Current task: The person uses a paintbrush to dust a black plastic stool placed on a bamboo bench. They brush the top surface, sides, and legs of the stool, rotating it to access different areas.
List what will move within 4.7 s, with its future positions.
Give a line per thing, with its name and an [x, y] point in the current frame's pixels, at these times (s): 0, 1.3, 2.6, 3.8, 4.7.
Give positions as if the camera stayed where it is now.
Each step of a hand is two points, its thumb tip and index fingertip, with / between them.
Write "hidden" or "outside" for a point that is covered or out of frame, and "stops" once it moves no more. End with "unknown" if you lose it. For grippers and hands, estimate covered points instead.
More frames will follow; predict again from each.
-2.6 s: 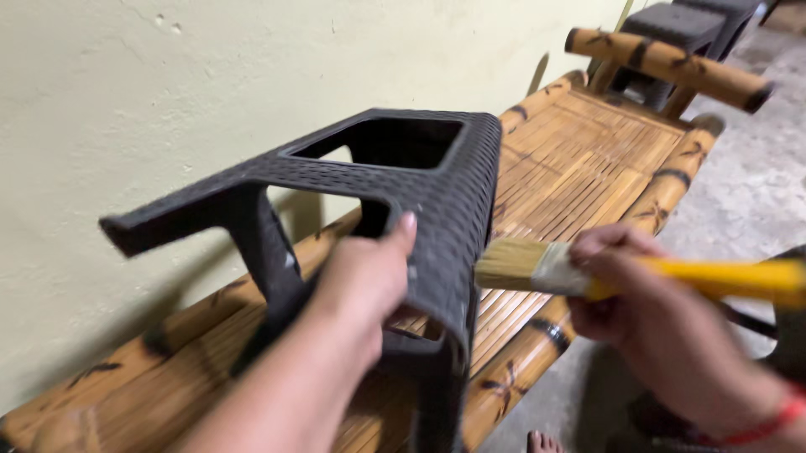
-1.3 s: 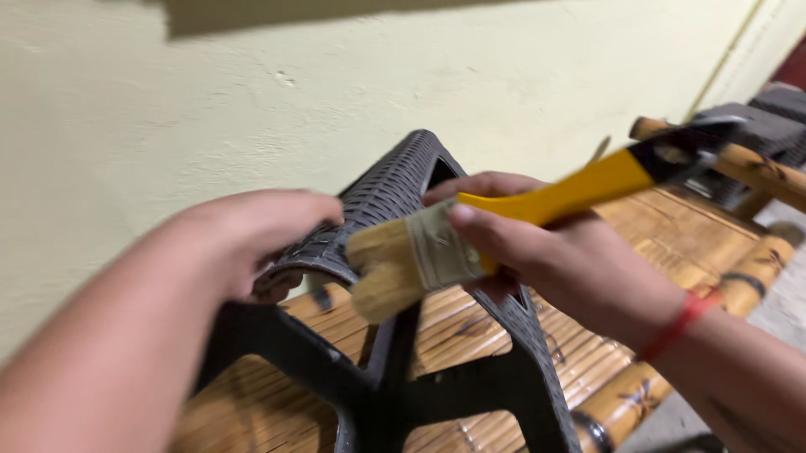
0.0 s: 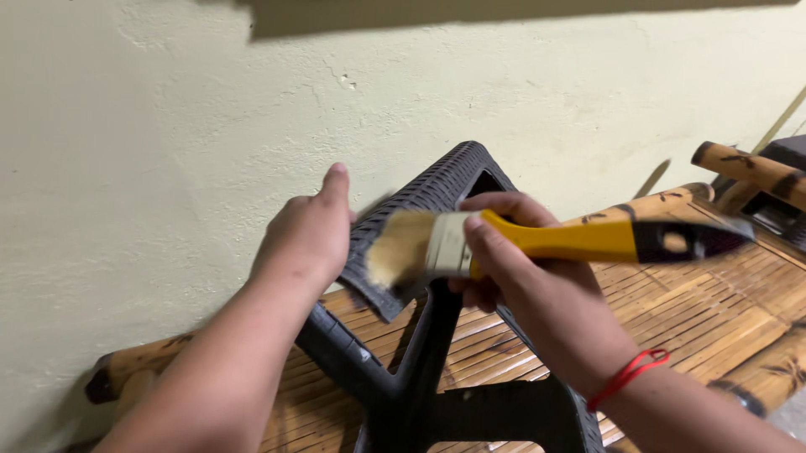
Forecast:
black plastic stool: [441, 315] [459, 304] [468, 291] [468, 294] [479, 295]
yellow-handled paintbrush: [554, 242] [596, 244] [566, 208] [671, 333] [678, 344]
left hand: [345, 168]/[359, 235] [415, 235]/[383, 224] [457, 290]/[386, 209] [452, 286]/[381, 214] [453, 295]/[411, 190]
right hand: [464, 225]/[452, 222] [529, 235]/[519, 241] [511, 198]/[498, 204] [615, 328]/[609, 335] [627, 343]/[622, 345]

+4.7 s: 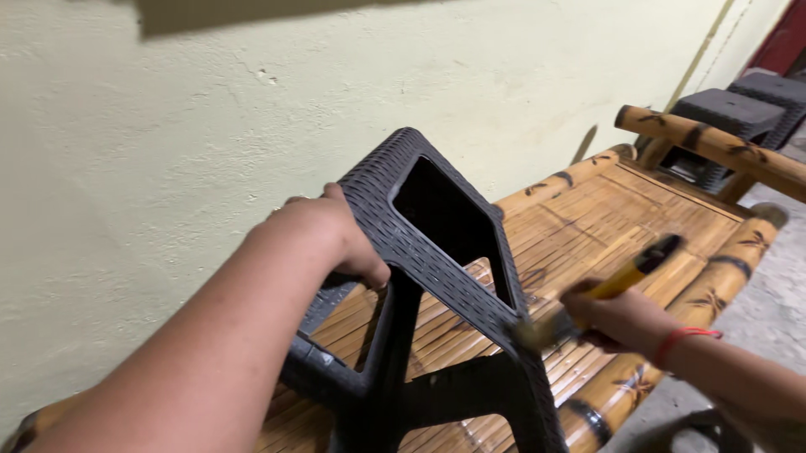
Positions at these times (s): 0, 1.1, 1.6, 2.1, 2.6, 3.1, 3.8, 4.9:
black plastic stool: [409, 283] [409, 285] [420, 280] [401, 250] [436, 239] [434, 258] [430, 257] [429, 265]
yellow-handled paintbrush: [602, 293] [601, 325] [577, 269] [725, 405] outside [611, 301] [551, 259] [593, 306]
left hand: [380, 289]/[325, 186] [374, 290]/[327, 184] [400, 286]/[362, 186] [509, 308]/[508, 338] [486, 225]/[483, 242] [424, 256]/[423, 282] [377, 280]/[415, 298] [390, 270]/[422, 310]
right hand: [559, 301]/[556, 303] [564, 341]/[571, 351] [531, 261]/[518, 274] [639, 393]/[628, 397] [750, 322]/[709, 309] [542, 305]/[525, 310] [502, 257]/[496, 256] [534, 292]/[525, 292]

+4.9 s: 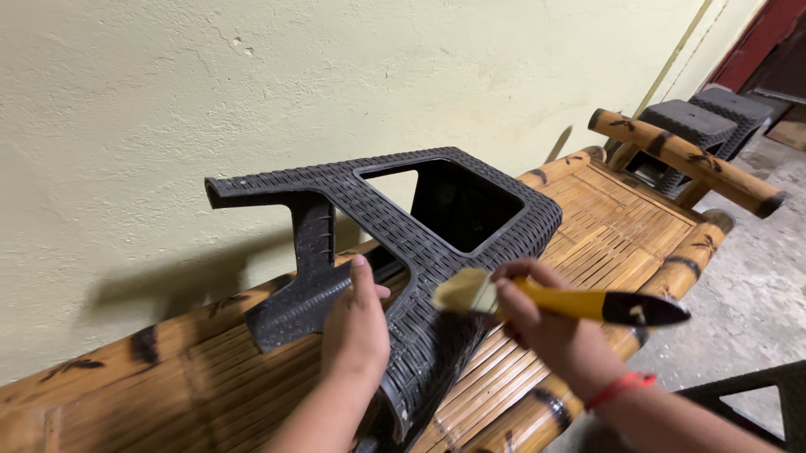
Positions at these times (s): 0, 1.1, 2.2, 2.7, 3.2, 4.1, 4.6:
black plastic stool: [397, 252] [403, 260] [402, 262] [421, 245] [451, 235] [461, 236] [477, 238]
yellow-handled paintbrush: [554, 301] [567, 348] outside [590, 244] [604, 220] [592, 178] [596, 194]
left hand: [354, 254]/[387, 297] [397, 275]/[393, 310] [403, 283]/[392, 302] [417, 290]/[400, 277] [483, 280]/[446, 246] [509, 298]/[453, 250] [478, 284]/[448, 242]
right hand: [499, 284]/[490, 284] [501, 349]/[492, 310] [471, 430]/[456, 384] [546, 249]/[538, 221] [565, 235]/[553, 224] [564, 194]/[559, 196] [558, 202]/[547, 213]

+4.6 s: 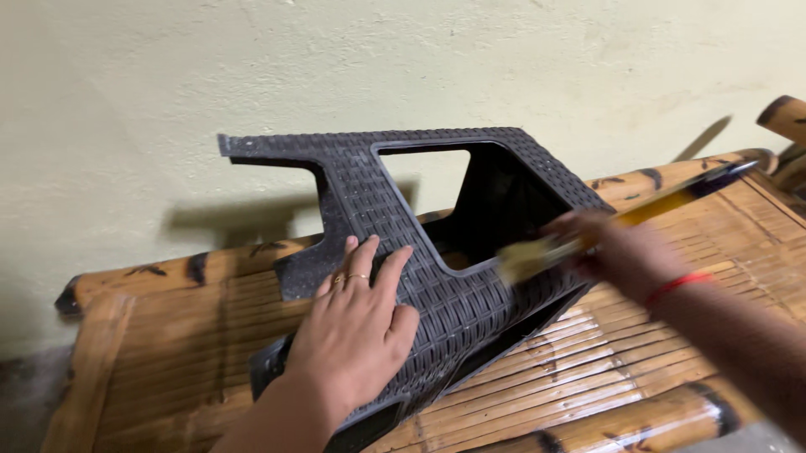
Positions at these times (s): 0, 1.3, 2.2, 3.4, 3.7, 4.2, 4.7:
black plastic stool: [422, 245] [436, 242] [442, 245] [428, 257] [408, 256] stops
yellow-handled paintbrush: [623, 220] [544, 385] [544, 407] outside [522, 405] [475, 425] [466, 435]
left hand: [397, 299]/[393, 243] [419, 299]/[397, 257] [437, 291]/[386, 253] [313, 327]/[291, 309] [318, 311]/[271, 290] [317, 306]/[273, 288] [322, 307]/[275, 284]
right hand: [566, 221]/[552, 232] [477, 365]/[464, 327] [541, 393]/[528, 356] [412, 395]/[408, 381] [479, 358]/[486, 344] [437, 364]/[428, 352] [430, 386]/[415, 376]

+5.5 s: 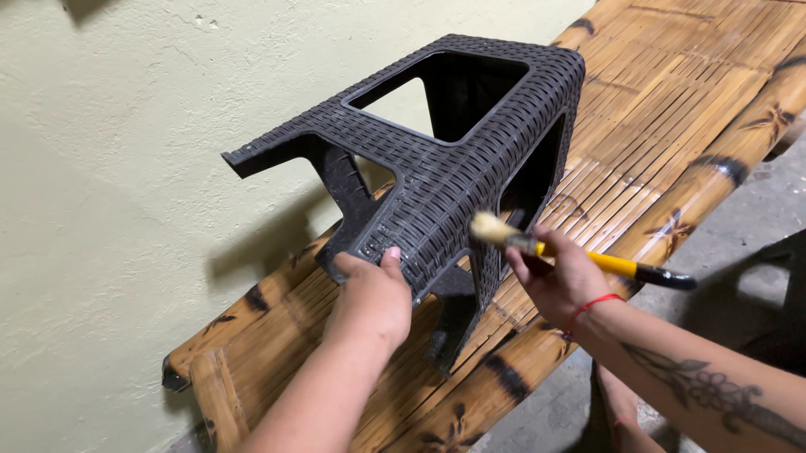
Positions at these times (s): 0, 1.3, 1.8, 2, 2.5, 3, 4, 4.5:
black plastic stool: [435, 170] [457, 144] [458, 157] [459, 153] [455, 151] [456, 152] [457, 158] [429, 181]
yellow-handled paintbrush: [579, 255] [712, 212] [614, 74] [569, 63] [555, 95] [638, 106] [643, 152] [694, 147]
left hand: [389, 253]/[343, 266] [389, 99]/[383, 136] [444, 163]/[386, 176] [461, 161]/[351, 143] [445, 162]/[358, 169] [438, 161]/[348, 168] [431, 166]/[350, 176] [374, 197]/[291, 158]
right hand: [542, 227]/[532, 236] [648, 180]/[651, 172] [553, 66]/[529, 88] [515, 65]/[502, 86] [518, 129]/[541, 147] [581, 137]/[574, 133] [599, 180]/[604, 179] [645, 168]/[637, 168]

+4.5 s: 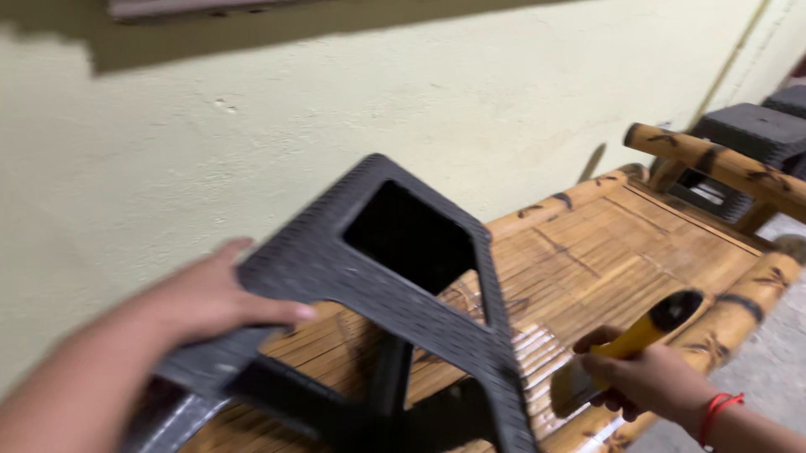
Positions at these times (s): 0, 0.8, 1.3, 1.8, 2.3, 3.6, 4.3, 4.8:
black plastic stool: [371, 308] [315, 306] [321, 322] [342, 318] stops
yellow-handled paintbrush: [627, 349] [545, 345] [503, 275] [523, 294] [559, 358] [526, 309] [461, 234] [470, 231]
left hand: [305, 315]/[247, 244] [303, 331]/[274, 284] [382, 350]/[400, 356] [366, 360]/[386, 362] [359, 357]/[389, 365] [344, 369]/[395, 362] [346, 368]/[389, 368] [347, 365]/[388, 365]
right hand: [581, 354]/[576, 349] [509, 353]/[490, 353] [456, 279]/[450, 275] [477, 295]/[468, 310] [507, 379]/[493, 382] [491, 330]/[478, 337] [442, 264]/[454, 274] [439, 254]/[432, 260]

